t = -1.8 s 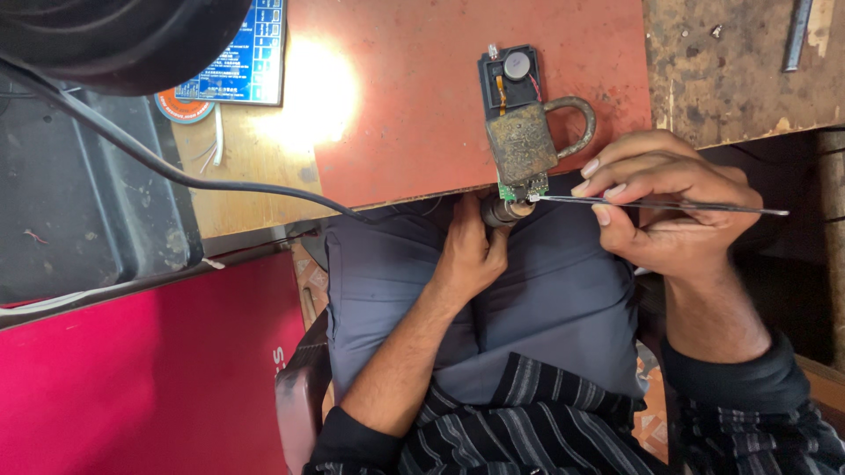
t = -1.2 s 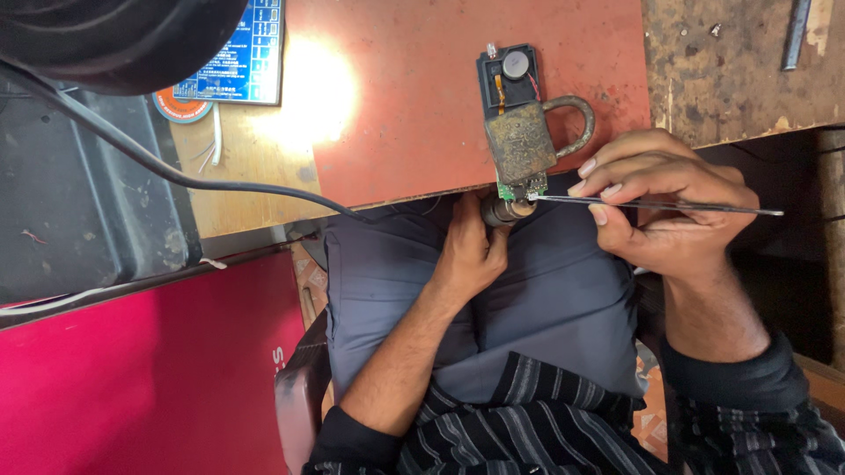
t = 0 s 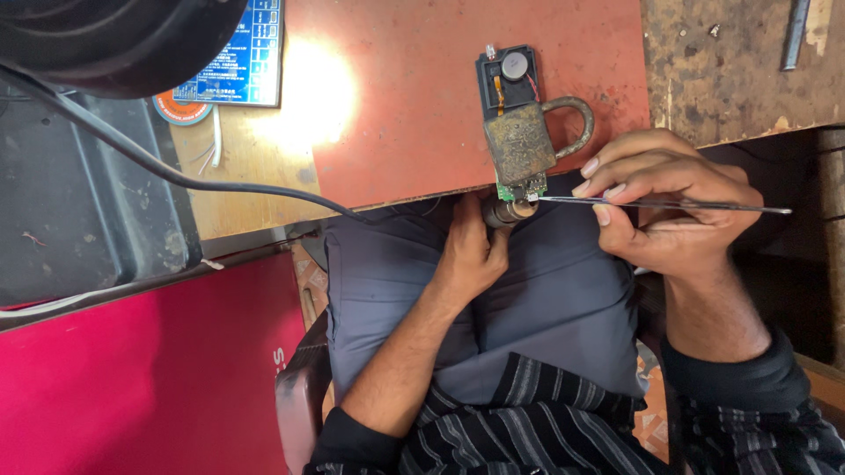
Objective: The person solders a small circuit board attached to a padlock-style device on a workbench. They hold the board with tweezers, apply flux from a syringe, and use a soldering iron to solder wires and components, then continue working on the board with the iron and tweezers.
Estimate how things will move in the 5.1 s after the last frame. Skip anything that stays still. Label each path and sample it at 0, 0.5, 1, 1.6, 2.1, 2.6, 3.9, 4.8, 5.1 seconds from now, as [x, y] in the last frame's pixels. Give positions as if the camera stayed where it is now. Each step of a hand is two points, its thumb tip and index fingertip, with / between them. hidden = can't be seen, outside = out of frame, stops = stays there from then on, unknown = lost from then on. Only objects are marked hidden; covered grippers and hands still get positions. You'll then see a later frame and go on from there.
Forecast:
metal tweezers: [664, 205] [667, 204] [657, 207] [656, 205] [657, 205] [660, 207] [661, 203] [784, 100] [771, 103]
tiny silver charging port: [532, 198] [532, 198] [532, 198] [532, 198] [532, 198] [532, 198] [536, 198] [757, 77] [743, 85]
right hand: [594, 201]/[620, 187] [592, 199]/[621, 185] [590, 203]/[615, 189] [588, 202]/[613, 188] [590, 202]/[615, 188] [590, 201]/[615, 187] [591, 203]/[616, 185] [802, 124]/[783, 138] [794, 122]/[772, 138]

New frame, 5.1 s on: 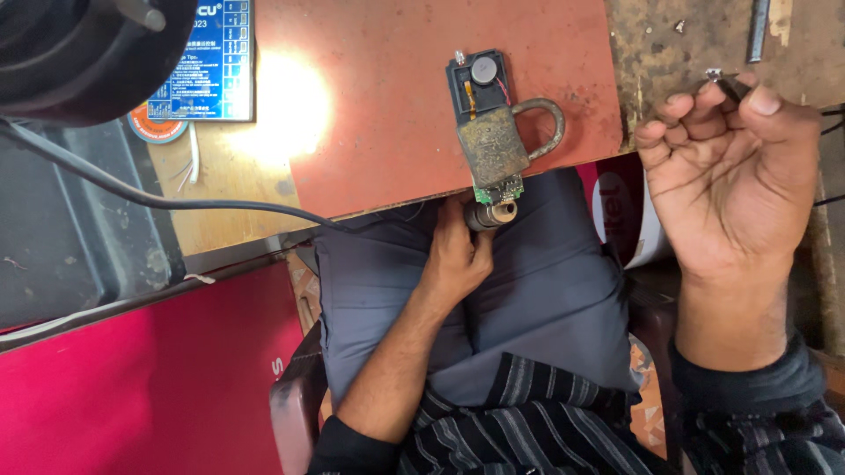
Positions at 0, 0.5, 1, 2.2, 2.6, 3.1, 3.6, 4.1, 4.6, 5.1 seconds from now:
metal tweezers: [734, 90] [670, 184] [636, 191] [626, 190] [628, 188] [628, 188] [638, 188] [634, 187] stops
tiny silver charging port: [713, 74] [540, 201] [518, 197] [509, 195] stops
right hand: [757, 108]/[736, 124] [601, 190]/[626, 169] [566, 198]/[588, 180] [557, 197]/[576, 176] [559, 195]/[577, 174] [563, 200]/[581, 176] [566, 191]/[587, 176] [564, 188]/[584, 175] stops

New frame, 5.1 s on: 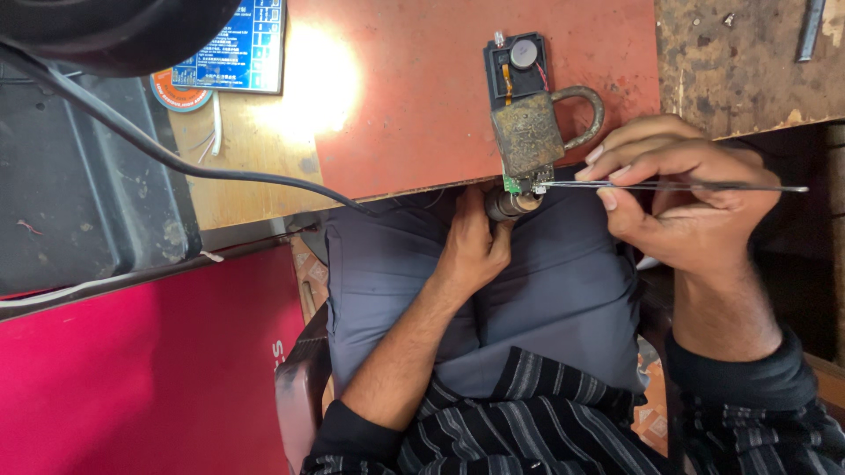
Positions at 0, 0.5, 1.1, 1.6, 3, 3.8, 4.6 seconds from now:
metal tweezers: [673, 186] [675, 192] [675, 192] [671, 192] [670, 203] stops
right hand: [598, 183]/[622, 170] [596, 188]/[620, 176] [596, 189]/[621, 175] [595, 196]/[620, 173] [592, 206]/[617, 189] stops

